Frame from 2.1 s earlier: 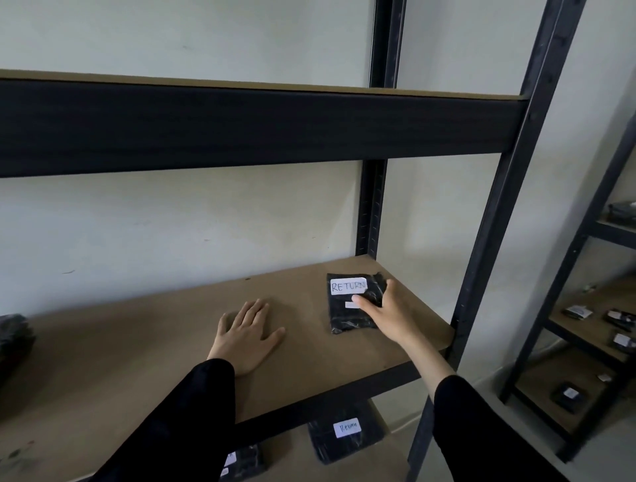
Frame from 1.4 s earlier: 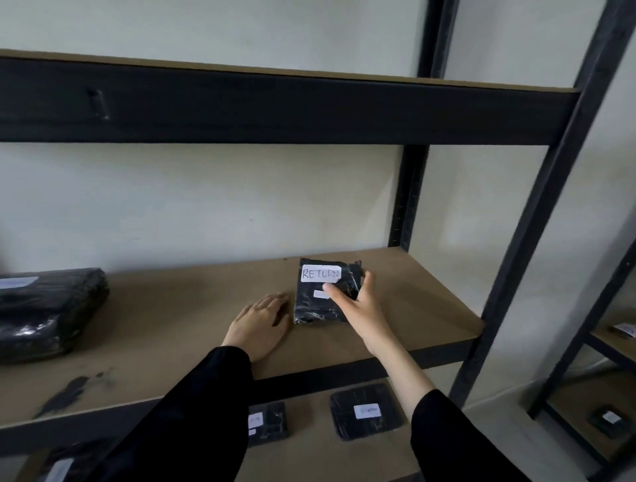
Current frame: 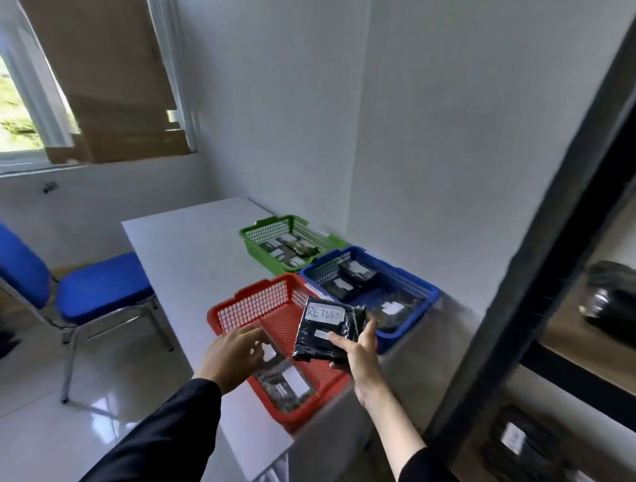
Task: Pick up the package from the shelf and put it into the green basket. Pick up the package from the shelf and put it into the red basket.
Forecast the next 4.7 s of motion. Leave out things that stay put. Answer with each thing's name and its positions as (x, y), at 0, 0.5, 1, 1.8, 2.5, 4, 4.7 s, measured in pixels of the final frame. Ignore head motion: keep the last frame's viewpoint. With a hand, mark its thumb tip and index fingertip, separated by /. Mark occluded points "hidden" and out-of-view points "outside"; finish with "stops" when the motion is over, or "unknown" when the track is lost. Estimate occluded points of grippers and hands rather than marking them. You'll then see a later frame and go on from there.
square black package with RETURN label: (328, 331) (327, 288) (309, 258) (318, 259) (318, 260) (306, 251) (306, 251)
left hand: (266, 340)/(273, 335) (256, 281)/(262, 279) (257, 252)/(265, 247) (278, 243)/(264, 248) (276, 244)/(266, 251) (388, 350)/(382, 354) outside
right hand: (328, 333)/(364, 309) (328, 290)/(344, 278) (311, 258)/(320, 250) (318, 264)/(320, 251) (302, 254)/(312, 252) (473, 391)/(443, 379) outside

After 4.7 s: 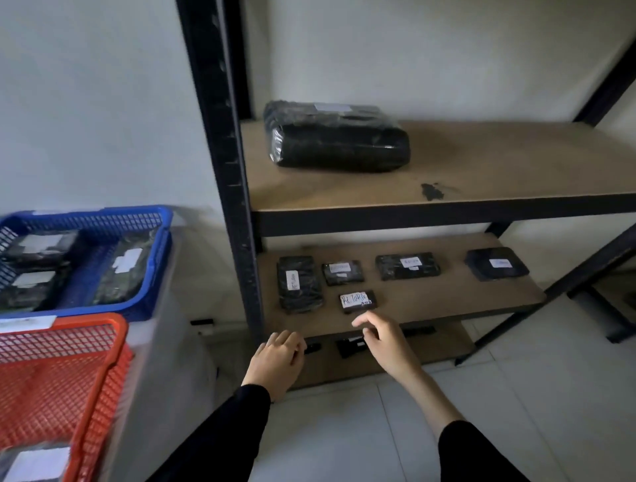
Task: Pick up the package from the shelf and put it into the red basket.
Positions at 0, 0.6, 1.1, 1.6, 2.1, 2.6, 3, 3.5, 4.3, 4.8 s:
small black package with large dated RETURN label: (357, 300) (357, 300) (357, 300) (354, 304) (336, 293) (75, 401) outside outside outside outside
left hand: (302, 340)/(303, 340) (343, 336)/(331, 319) (340, 353)/(327, 329) (335, 337)/(331, 312) (293, 325)/(289, 319) (26, 467)/(42, 437) outside outside outside outside
right hand: (368, 331)/(353, 328) (371, 321)/(369, 296) (356, 309)/(351, 285) (355, 315)/(355, 289) (338, 309)/(325, 272) (70, 447)/(78, 337) outside outside outside outside

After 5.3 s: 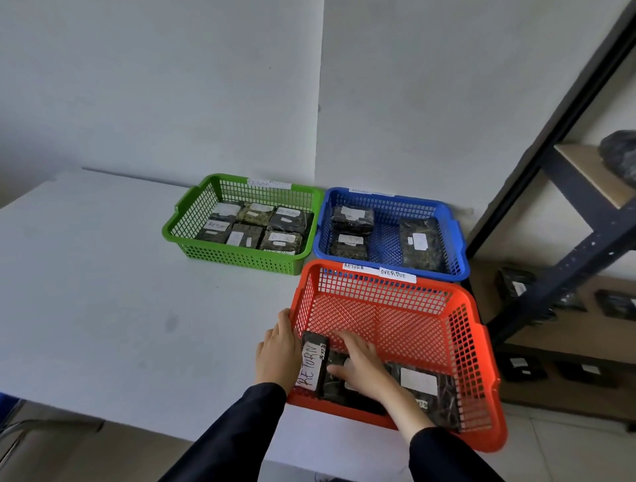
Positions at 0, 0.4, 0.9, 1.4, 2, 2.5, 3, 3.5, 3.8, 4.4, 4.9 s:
small black package with blue RETURN label: (562, 298) (562, 298) (562, 298) (562, 298) (562, 298) (562, 298) (581, 334) (621, 327) (579, 313) (420, 326) (348, 303)
left hand: (300, 323)/(292, 311) (293, 333)/(288, 315) (494, 329)/(498, 321) outside (589, 344)/(578, 326) (569, 347)/(548, 332) (579, 343)/(553, 324) (596, 331)/(589, 328) (573, 310)/(554, 305) (347, 351)/(348, 340) (314, 319)/(307, 293)
right hand: (326, 363)/(334, 326) (352, 341)/(358, 317) (531, 337)/(518, 325) outside (599, 339)/(593, 320) (573, 325)/(572, 308) (585, 337)/(608, 323) outside (604, 324)/(611, 307) (442, 341)/(451, 294) (367, 296)/(368, 281)

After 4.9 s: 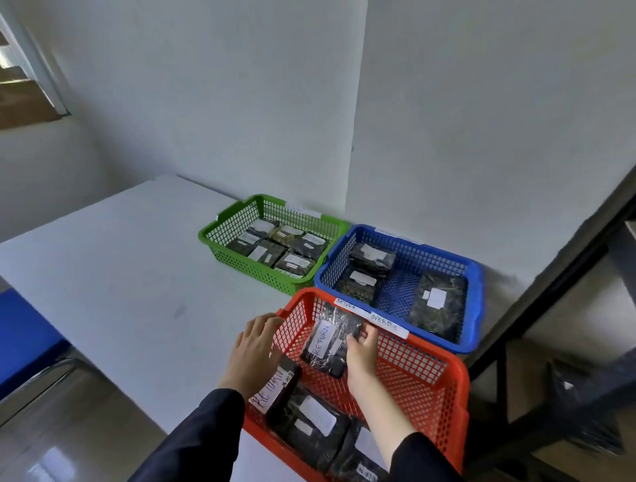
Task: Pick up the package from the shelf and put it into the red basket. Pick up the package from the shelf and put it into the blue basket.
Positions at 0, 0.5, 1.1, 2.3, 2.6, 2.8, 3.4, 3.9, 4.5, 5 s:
small black package with blue RETURN label: (331, 339) (313, 343) stops
left hand: (280, 341)/(283, 315) (284, 320)/(288, 290) (290, 321)/(292, 293) outside outside outside outside outside outside outside
right hand: (348, 337)/(357, 323) (324, 349)/(336, 328) (304, 348)/(322, 326) outside outside outside outside outside outside outside

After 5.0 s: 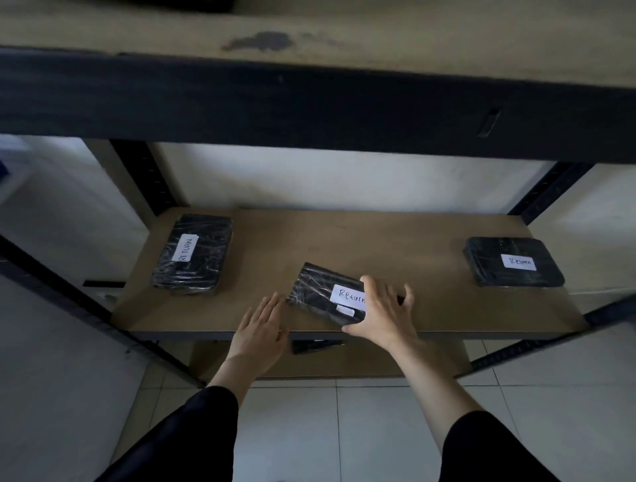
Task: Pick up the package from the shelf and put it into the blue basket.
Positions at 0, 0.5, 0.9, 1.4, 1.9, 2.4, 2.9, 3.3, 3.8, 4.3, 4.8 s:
long black package with Return label: (336, 296) (69, 294) outside outside outside outside outside outside outside outside outside
left hand: (286, 320)/(283, 289) outside outside unknown
right hand: (341, 327)/(361, 279) (110, 355)/(134, 229) outside unknown

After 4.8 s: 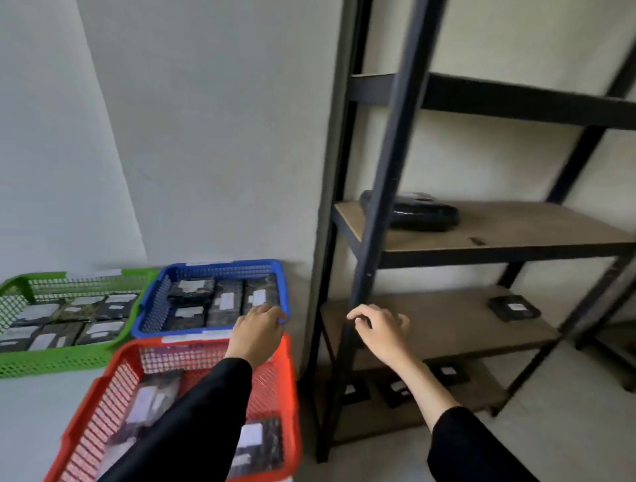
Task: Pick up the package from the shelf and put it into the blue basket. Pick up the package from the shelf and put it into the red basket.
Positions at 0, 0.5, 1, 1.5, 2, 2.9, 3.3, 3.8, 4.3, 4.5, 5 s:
wide flat black package with RETURN label: (397, 390) (397, 390) (397, 390) (397, 390) (397, 390) (397, 390) (404, 403) (410, 412) (437, 410) (438, 387) (394, 335)
left hand: (278, 317)/(285, 314) (436, 374)/(439, 375) (433, 364)/(437, 365) (459, 374)/(462, 375) (435, 411)/(435, 410) (396, 424)/(383, 411) (397, 424)/(384, 413) (401, 432)/(391, 417) (417, 427)/(411, 419) (416, 398)/(412, 390) (368, 368)/(367, 366)
right hand: (359, 317)/(346, 319) (521, 396)/(512, 399) (501, 381)/(490, 382) (519, 389)/(511, 392) (469, 415)/(460, 412) (413, 418)/(410, 402) (423, 416)/(427, 398) (433, 417)/(435, 414) (469, 407)/(469, 406) (478, 383)/(479, 382) (465, 339)/(456, 331)

